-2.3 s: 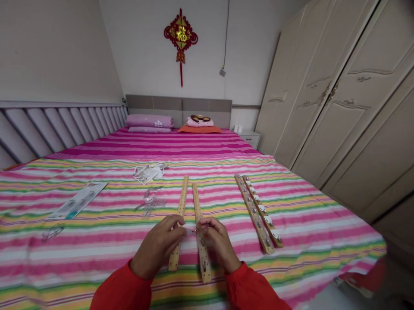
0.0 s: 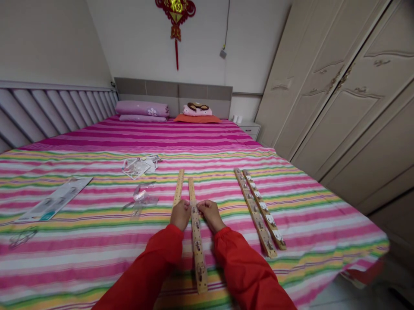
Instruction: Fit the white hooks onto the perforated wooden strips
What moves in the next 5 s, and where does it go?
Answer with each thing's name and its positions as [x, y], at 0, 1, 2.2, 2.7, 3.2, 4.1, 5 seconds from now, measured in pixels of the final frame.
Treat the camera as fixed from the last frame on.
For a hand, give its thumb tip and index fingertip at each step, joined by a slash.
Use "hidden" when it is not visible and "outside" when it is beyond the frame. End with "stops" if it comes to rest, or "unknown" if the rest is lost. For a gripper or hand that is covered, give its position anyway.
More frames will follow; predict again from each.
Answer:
clear adhesive hook: [194, 210] [194, 210] [195, 224] stops
clear adhesive hook: hidden hidden [137, 210] [135, 212] [142, 214] [185, 225] [191, 204]
left hand: [190, 207]/[190, 208] [193, 207]/[196, 209] [168, 216]/[167, 209] [141, 213]/[135, 209] [140, 216]/[143, 211] [182, 220]/[187, 217] [193, 201]/[191, 202]
right hand: [198, 205]/[198, 207] [196, 206]/[191, 202] [198, 218]/[196, 217] [200, 218]/[198, 216] [201, 218]/[200, 214] [194, 216]/[193, 219] [196, 200]/[197, 200]

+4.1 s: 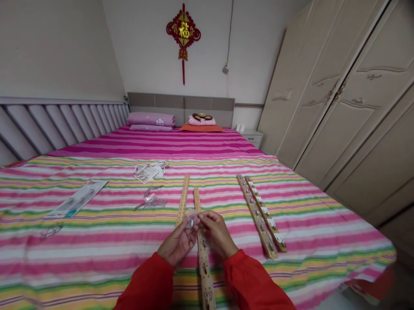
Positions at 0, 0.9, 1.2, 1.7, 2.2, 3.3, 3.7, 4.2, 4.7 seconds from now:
clear adhesive hook: [192, 222] [197, 205] [198, 207] stops
clear adhesive hook: hidden hidden hidden hidden hidden hidden [150, 200] [152, 197] [164, 203]
left hand: [189, 220]/[193, 217] [198, 203]/[196, 205] [195, 207]/[195, 206] stops
right hand: [200, 214]/[199, 218] [201, 202]/[202, 202] [201, 206]/[201, 205] [201, 207]/[201, 206] [202, 208]/[201, 207] [200, 208]/[196, 202] [204, 203]/[201, 200] stops

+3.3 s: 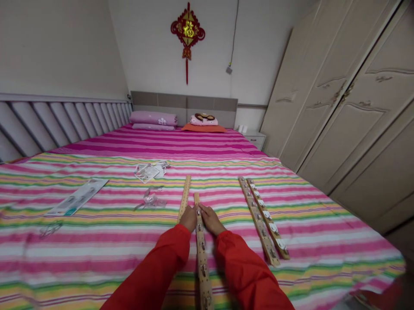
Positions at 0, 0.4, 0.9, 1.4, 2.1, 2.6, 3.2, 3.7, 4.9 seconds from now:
clear adhesive hook: hidden [149, 200] [151, 197] [163, 204] [192, 209] [198, 200] [197, 195] [197, 196] [197, 200]
right hand: [200, 209]/[196, 203] [204, 205]/[201, 201] [205, 205]/[203, 202] [206, 205]/[203, 203] [199, 209]/[198, 209] [201, 201]/[202, 198] [200, 198]/[200, 197] [200, 199]/[199, 196] [196, 199]/[195, 193]

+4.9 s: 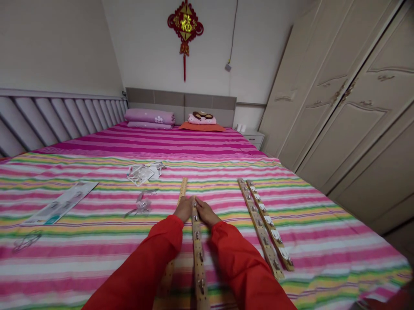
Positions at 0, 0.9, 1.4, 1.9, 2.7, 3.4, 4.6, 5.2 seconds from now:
perforated wooden strip with clear hooks: [198, 249] [199, 263] [199, 267] [210, 257] [249, 227] stops
light perforated wooden strip: [182, 192] [182, 192] [182, 192] [182, 192] [182, 192] [182, 192] [174, 246] [174, 245]
left hand: [194, 203]/[195, 199] [163, 225]/[167, 222] [163, 226]/[167, 223] [163, 226]/[166, 223] [163, 226]/[166, 223] [162, 227]/[166, 225] [160, 228]/[164, 225] [144, 212]/[150, 208]
right hand: [194, 203]/[193, 197] [238, 295]/[229, 294] outside outside [261, 269]/[261, 268] [238, 285]/[237, 278] [186, 278]/[183, 291] [190, 275]/[183, 282]

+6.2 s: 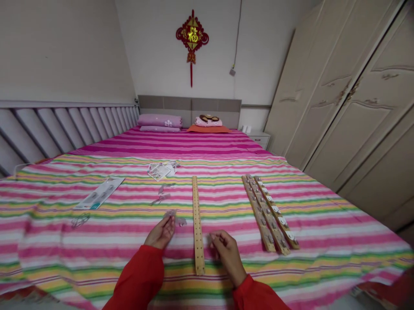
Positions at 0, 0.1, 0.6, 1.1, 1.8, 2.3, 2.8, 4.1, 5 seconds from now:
clear adhesive hook: [170, 216] [171, 216] [192, 231] [202, 234] [208, 246] [206, 251] [203, 247] [200, 253] [200, 256]
left hand: [171, 219]/[170, 215] [170, 217]/[169, 212] [193, 229]/[192, 227] [204, 240]/[201, 238] [201, 247]/[200, 249] [200, 250]/[198, 255] [192, 247]/[193, 249] [202, 254]/[202, 253] [200, 243]/[200, 255]
right hand: [213, 234]/[212, 239] [208, 233]/[208, 235] [197, 240]/[199, 229] [203, 240]/[203, 241] [206, 246]/[208, 249] [211, 243]/[211, 242] [206, 235]/[206, 235] [204, 239]/[207, 239] [201, 251]/[199, 259]

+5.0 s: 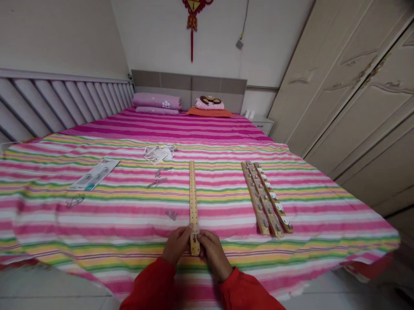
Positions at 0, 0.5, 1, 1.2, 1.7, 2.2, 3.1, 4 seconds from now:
clear adhesive hook: [171, 214] [171, 214] [171, 214] [171, 214] [169, 219] [185, 224] [190, 229] [195, 210]
left hand: [195, 225]/[196, 236] [197, 219]/[192, 231] [189, 218]/[189, 231] [174, 212]/[168, 225] [170, 213]/[167, 223] [185, 217]/[180, 230] [186, 213]/[186, 228] [194, 208]/[191, 211]
right hand: [196, 232]/[194, 239] [196, 220]/[199, 231] [202, 217]/[198, 232] [206, 219]/[201, 232] [209, 219]/[204, 228] [191, 228]/[193, 213] [197, 225]/[196, 222] [199, 211]/[200, 214]

